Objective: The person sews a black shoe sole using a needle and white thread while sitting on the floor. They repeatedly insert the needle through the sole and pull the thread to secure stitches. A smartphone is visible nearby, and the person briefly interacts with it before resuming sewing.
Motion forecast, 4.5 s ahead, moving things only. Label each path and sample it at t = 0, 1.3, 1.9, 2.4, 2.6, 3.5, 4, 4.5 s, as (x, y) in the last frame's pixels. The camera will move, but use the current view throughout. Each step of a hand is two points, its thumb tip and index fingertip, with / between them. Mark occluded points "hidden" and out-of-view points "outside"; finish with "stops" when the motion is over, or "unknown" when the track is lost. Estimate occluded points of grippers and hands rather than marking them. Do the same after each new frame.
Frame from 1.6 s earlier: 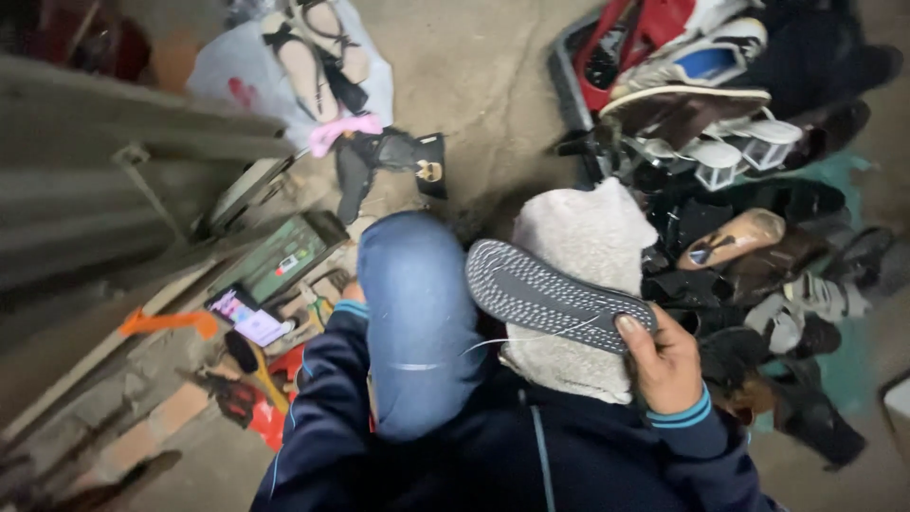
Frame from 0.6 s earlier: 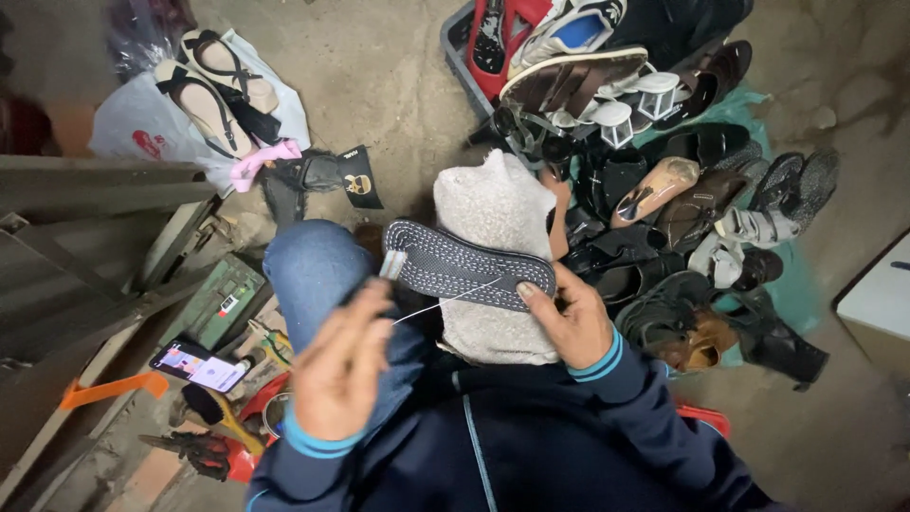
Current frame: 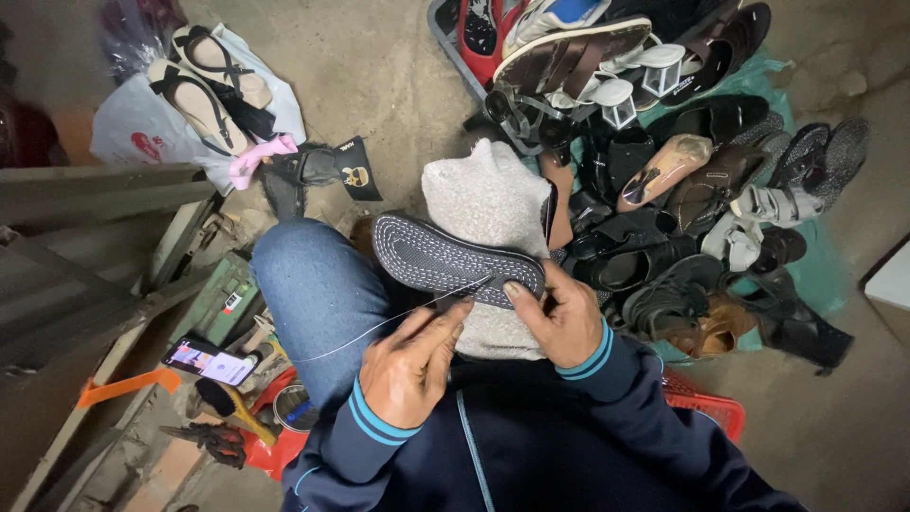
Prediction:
black stitched shoe sole: (455, 263) (440, 276) (421, 286) stops
wooden-handled sewing awl: (444, 303) (411, 309) (362, 351) stops
white thread: (391, 321) (498, 258) (440, 319) (446, 322) (473, 314) (374, 329) stops
left hand: (449, 333)/(466, 300) (415, 335)/(426, 310) (202, 362)/(205, 345) (277, 372)/(211, 359) (267, 374)/(207, 357) (241, 371)/(214, 362) (278, 363)/(245, 373) (277, 348)/(259, 351)
right hand: (511, 288)/(519, 283) (552, 249)/(568, 228) (466, 324)/(465, 318) (531, 324)/(525, 331) (537, 312)/(535, 321) (503, 314)/(499, 312) unknown

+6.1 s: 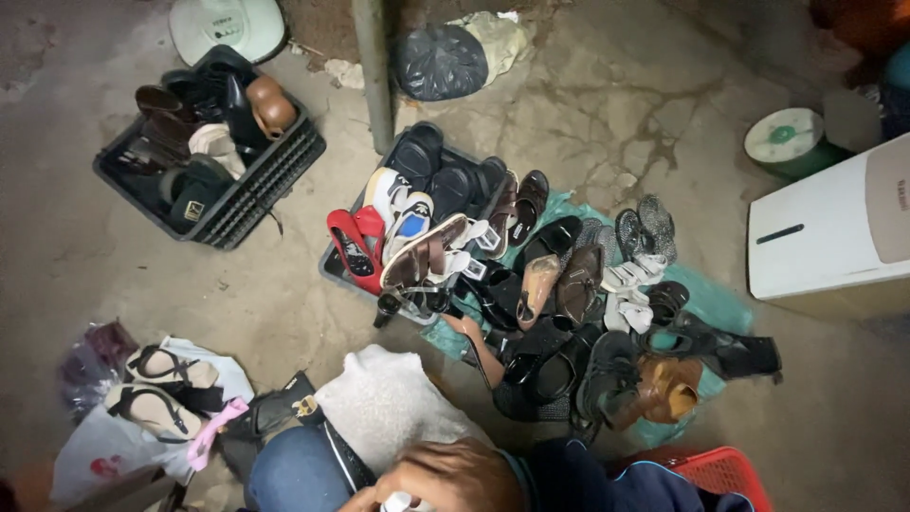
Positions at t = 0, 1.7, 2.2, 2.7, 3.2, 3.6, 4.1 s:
small brown bottle with white label: (401, 503) hidden hidden outside outside outside outside
small white bottle cap: (400, 499) (404, 474) (382, 497) outside outside outside outside
right hand: outside/(381, 498) (437, 458)/(422, 435) (422, 470)/(413, 461) (419, 497)/(412, 466) outside/(364, 471) outside/(367, 474) outside

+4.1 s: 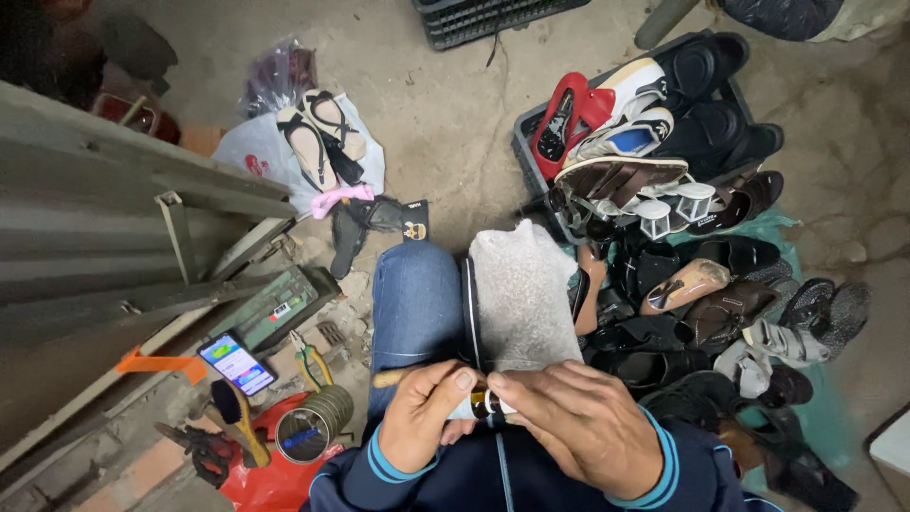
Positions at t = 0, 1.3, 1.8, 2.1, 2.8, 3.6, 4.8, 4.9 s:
small brown bottle with white label: (472, 404) (476, 459) (277, 354) (255, 350) (244, 339) (250, 332) stops
small white bottle cap: (506, 404) (506, 454) (278, 346) (254, 344) (244, 333) stops
left hand: (471, 373)/(482, 403) (490, 503)/(497, 448) (302, 354)/(291, 359) (271, 342)/(257, 342) (253, 341)/(224, 338) outside (456, 429)/(444, 427) (462, 411)/(451, 394)
right hand: (516, 413)/(497, 376) (524, 448)/(510, 393) (548, 460)/(558, 415) (533, 445)/(541, 406) (616, 507)/(593, 461) (534, 479)/(519, 434) (521, 419)/(530, 382) (491, 427)/(511, 356)

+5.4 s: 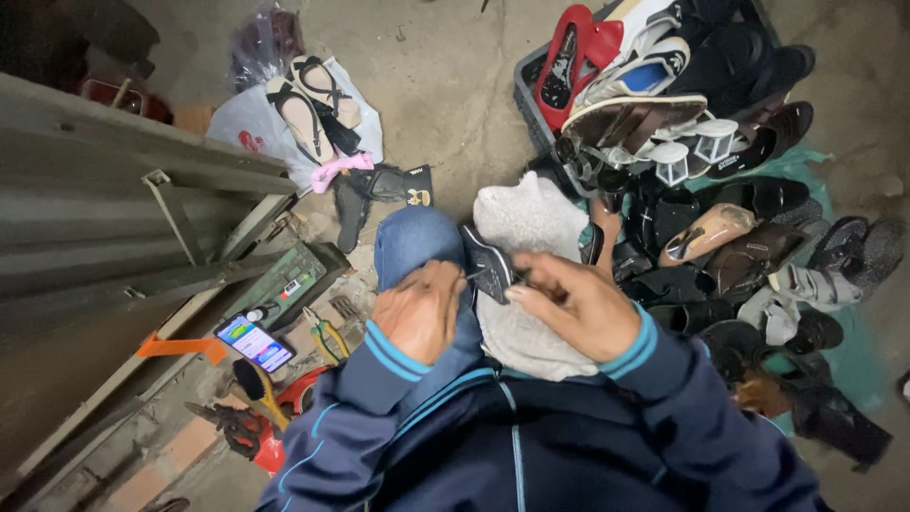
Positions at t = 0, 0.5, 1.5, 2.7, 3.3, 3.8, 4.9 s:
black stitched shoe sole: (488, 265) (494, 274) (504, 281) (487, 285) (510, 271) stops
wooden-handled sewing awl: (458, 279) (454, 300) (481, 301) (416, 340) (481, 355) (484, 294) (213, 366)
white thread: (518, 276) (557, 315) (532, 299) (460, 313) (489, 329) (521, 276) (391, 333)
left hand: (466, 282)/(453, 287) (474, 305)/(466, 318) (482, 318)/(497, 312) (439, 326)/(438, 343) (509, 351)/(508, 341) (503, 286)/(507, 279) (247, 354)/(221, 360)
right hand: (520, 295)/(512, 263) (630, 317)/(617, 323) (551, 322)/(529, 285) (577, 324)/(579, 354) (545, 295)/(543, 285) (560, 280)/(563, 301) (554, 283)/(557, 289)

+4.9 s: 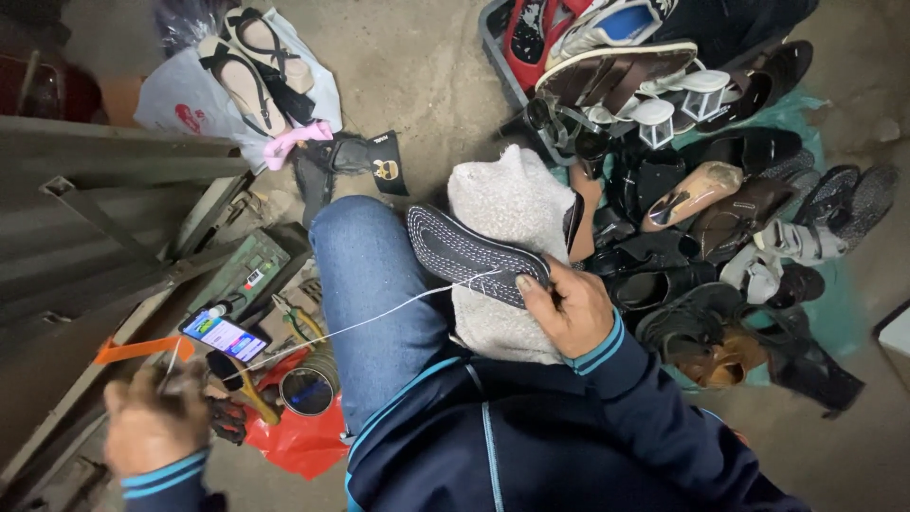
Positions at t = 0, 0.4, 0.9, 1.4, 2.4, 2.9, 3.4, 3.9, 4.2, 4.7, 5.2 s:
black stitched shoe sole: (476, 259) (479, 261) (478, 261) (480, 262) (479, 245) (480, 246) (467, 248) (447, 263) stops
wooden-handled sewing awl: (171, 377) (466, 307) (483, 336) (490, 332) (476, 284) (473, 285) (449, 281) (412, 287) (422, 291) (404, 306) (376, 326)
white thread: (363, 323) (478, 295) (559, 258) (398, 326) (415, 302) (415, 302) (437, 310) (463, 320) (481, 327) (467, 287) (405, 296)
left hand: (203, 365)/(176, 373) (475, 309)/(475, 309) (492, 313)/(501, 300) (492, 312)/(504, 298) (482, 313)/(497, 279) (465, 319)/(490, 283) (449, 301)/(476, 282) (410, 301)/(427, 291) (429, 296)/(437, 296) (438, 313)/(388, 318) (396, 316)/(391, 342)
right hand: (523, 280)/(528, 284) (518, 292)/(533, 300) (658, 216)/(638, 234) (529, 323)/(538, 307) (532, 273)/(550, 284) (527, 282)/(551, 286) (480, 290)/(518, 306) (489, 281)/(481, 257) (516, 326)/(492, 327) (481, 297)/(463, 251) (552, 331)/(539, 366)

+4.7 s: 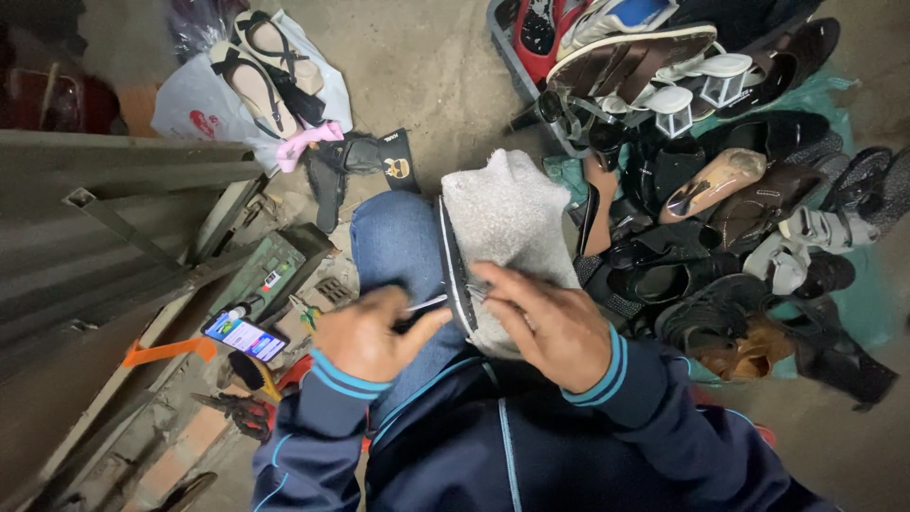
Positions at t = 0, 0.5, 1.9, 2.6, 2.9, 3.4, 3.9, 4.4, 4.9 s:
black stitched shoe sole: (456, 270) (456, 269) (479, 242) (479, 246) (483, 244) (481, 248) (481, 245) stops
wooden-handled sewing awl: (415, 309) (389, 329) (465, 262) (248, 370) (444, 290) (498, 332) (501, 324) (478, 272) (471, 285)
white thread: (476, 290) (411, 304) (480, 269) (384, 304) (444, 276) (572, 237) (377, 302) stops
left hand: (449, 315)/(400, 321) (408, 319)/(403, 344) (481, 265)/(476, 261) (267, 363)/(251, 362) (456, 296)/(439, 246) (492, 306)/(504, 282) (491, 305)/(502, 280) (470, 295)/(480, 267) (479, 311)/(496, 289)
right hand: (491, 300)/(471, 254) (563, 335)/(551, 370) (530, 269)/(528, 278) (528, 269)/(553, 285) (536, 270)/(552, 284) (632, 214)/(631, 228) (532, 301)/(537, 275) (530, 279)/(551, 287) (535, 271)/(547, 286)

